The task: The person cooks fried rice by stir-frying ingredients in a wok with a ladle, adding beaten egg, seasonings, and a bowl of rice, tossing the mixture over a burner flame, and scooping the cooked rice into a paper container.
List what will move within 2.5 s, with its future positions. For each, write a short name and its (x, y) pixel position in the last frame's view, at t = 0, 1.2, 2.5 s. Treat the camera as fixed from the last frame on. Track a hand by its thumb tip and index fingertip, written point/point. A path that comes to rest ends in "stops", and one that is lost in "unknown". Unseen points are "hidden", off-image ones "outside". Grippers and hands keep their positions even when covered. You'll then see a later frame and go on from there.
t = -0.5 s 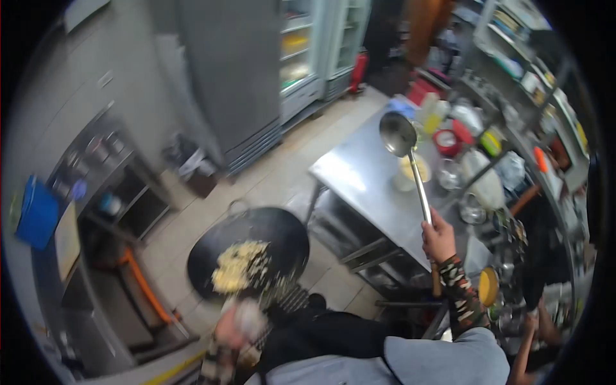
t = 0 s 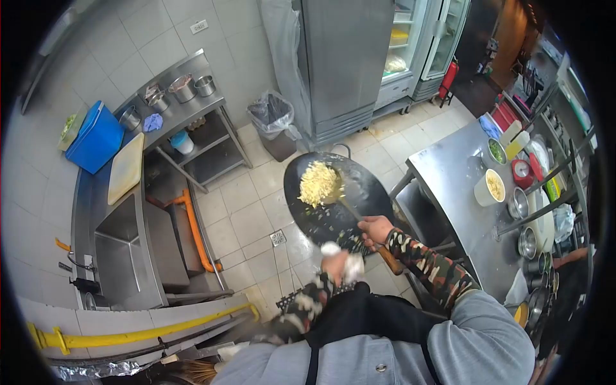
black wok: (339, 204) (350, 239) (278, 369)
long metal ladle with wooden handle: (352, 211) (485, 218) (356, 260)
scrambled egg: (319, 184) (459, 144) hidden
left hand: (346, 254)/(344, 254) (338, 269)/(340, 265) outside
right hand: (363, 225)/(362, 226) (502, 258)/(488, 254) (401, 281)/(391, 263)

